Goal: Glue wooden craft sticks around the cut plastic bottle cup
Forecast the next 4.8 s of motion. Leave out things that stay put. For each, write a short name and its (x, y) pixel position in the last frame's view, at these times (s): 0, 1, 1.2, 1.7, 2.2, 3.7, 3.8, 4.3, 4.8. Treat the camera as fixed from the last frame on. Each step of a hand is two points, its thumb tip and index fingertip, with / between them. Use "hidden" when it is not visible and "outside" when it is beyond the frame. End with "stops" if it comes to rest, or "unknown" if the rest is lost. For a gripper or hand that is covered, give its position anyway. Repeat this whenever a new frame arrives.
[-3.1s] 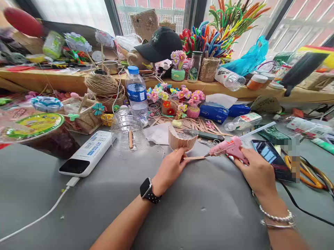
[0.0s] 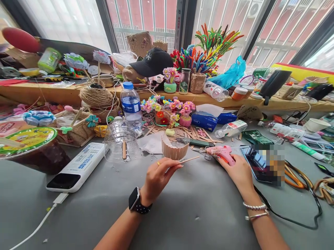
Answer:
wooden craft stick: (188, 160) (194, 165) (195, 164) (192, 168) stops
left hand: (179, 167)/(179, 166) (182, 176)/(188, 172) (183, 178)/(190, 172) (183, 171)/(184, 175) (183, 172)/(184, 174) (182, 167)/(183, 169) stops
right hand: (218, 157)/(226, 156) (197, 174)/(197, 167) (197, 176)/(191, 171) (221, 155)/(231, 153) unknown

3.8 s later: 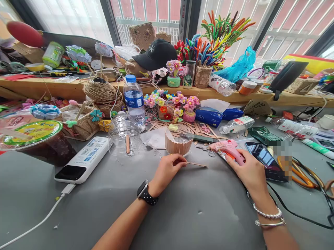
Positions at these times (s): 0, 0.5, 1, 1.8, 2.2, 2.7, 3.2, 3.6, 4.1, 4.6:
pink hot glue gun: (228, 147) (228, 147) (221, 150) (216, 150) stops
right hand: (226, 156)/(233, 151) (225, 156)/(233, 152) (221, 158)/(228, 152) (221, 160)/(223, 151) stops

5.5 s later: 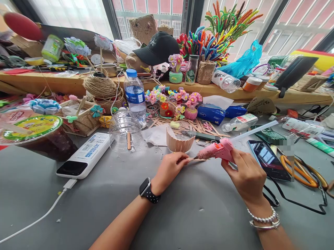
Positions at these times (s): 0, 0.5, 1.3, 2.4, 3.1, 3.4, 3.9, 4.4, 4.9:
pink hot glue gun: (219, 149) (220, 149) (242, 144) (238, 150) stops
wooden craft stick: (197, 160) (196, 159) (198, 153) (191, 158) (195, 159) (196, 157) (198, 156) (198, 157) (196, 155)
left hand: (189, 160)/(190, 160) (189, 159)/(190, 160) (187, 156)/(188, 155) (188, 162)/(188, 162) (188, 170)/(195, 166) (188, 171)/(196, 168) (187, 170)/(195, 166) (186, 168)/(194, 164) (190, 170)/(196, 166)
right hand: (227, 157)/(229, 148) (229, 156)/(230, 148) (236, 150)/(244, 151) (198, 162)/(193, 158) (201, 168)/(196, 165) stops

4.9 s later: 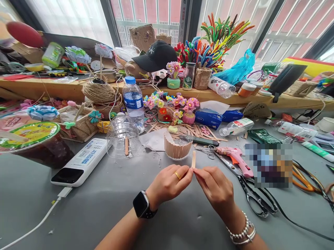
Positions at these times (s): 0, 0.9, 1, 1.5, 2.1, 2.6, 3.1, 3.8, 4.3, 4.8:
wooden craft stick: (194, 160) (213, 123) (203, 119) (191, 120) (187, 122) (189, 122) (190, 122) (189, 123) (187, 125) (214, 146)
cut plastic bottle cup covered with craft sticks: (178, 145) (178, 143) (178, 143) (180, 152) (186, 153) (190, 152) (193, 153) stops
left hand: (187, 176)/(194, 171) (190, 152)/(163, 131) (188, 150)/(163, 130) (184, 149)/(170, 135) (187, 146)/(181, 142) (197, 174)/(185, 137) (199, 176)/(189, 140) stops
right hand: (198, 174)/(194, 170) (228, 128)/(232, 129) (218, 121)/(222, 123) (207, 121)/(210, 124) (202, 122)/(203, 124) (204, 122)/(206, 123) (206, 121)/(207, 122) (205, 121)/(206, 124) (202, 123)/(205, 124) (227, 137)/(233, 144)

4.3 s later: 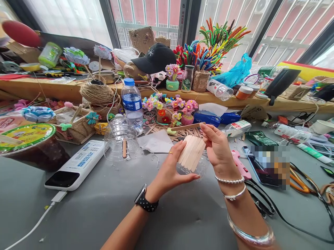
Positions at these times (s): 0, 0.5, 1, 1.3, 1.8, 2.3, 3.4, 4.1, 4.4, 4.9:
wooden craft stick: (186, 127) (213, 148) (208, 164) (206, 164) (205, 162) (203, 162) (202, 161) stops
right hand: (201, 125)/(204, 126) (226, 140)/(231, 147) (219, 152)/(220, 154) (216, 152)/(215, 153) (213, 150)/(213, 150) (211, 148)/(210, 148) (209, 149)/(209, 147) (200, 164)/(209, 143) stops

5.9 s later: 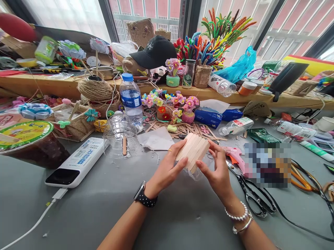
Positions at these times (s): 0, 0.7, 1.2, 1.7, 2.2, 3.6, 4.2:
cut plastic bottle cup covered with craft sticks: (193, 154) (194, 154) (194, 154) (202, 147) (195, 147) (198, 149) (196, 150)
left hand: (188, 159)/(187, 141) (195, 170)/(188, 142) (195, 171)/(189, 142) (194, 166)/(175, 136) (195, 168)/(174, 137) (189, 164)/(175, 135) (184, 157)/(176, 137)
right hand: (198, 161)/(208, 142) (203, 153)/(201, 145) (203, 152)/(197, 146) (211, 152)/(206, 145) (204, 157)/(200, 153) (203, 161)/(201, 149) (214, 155)/(205, 155)

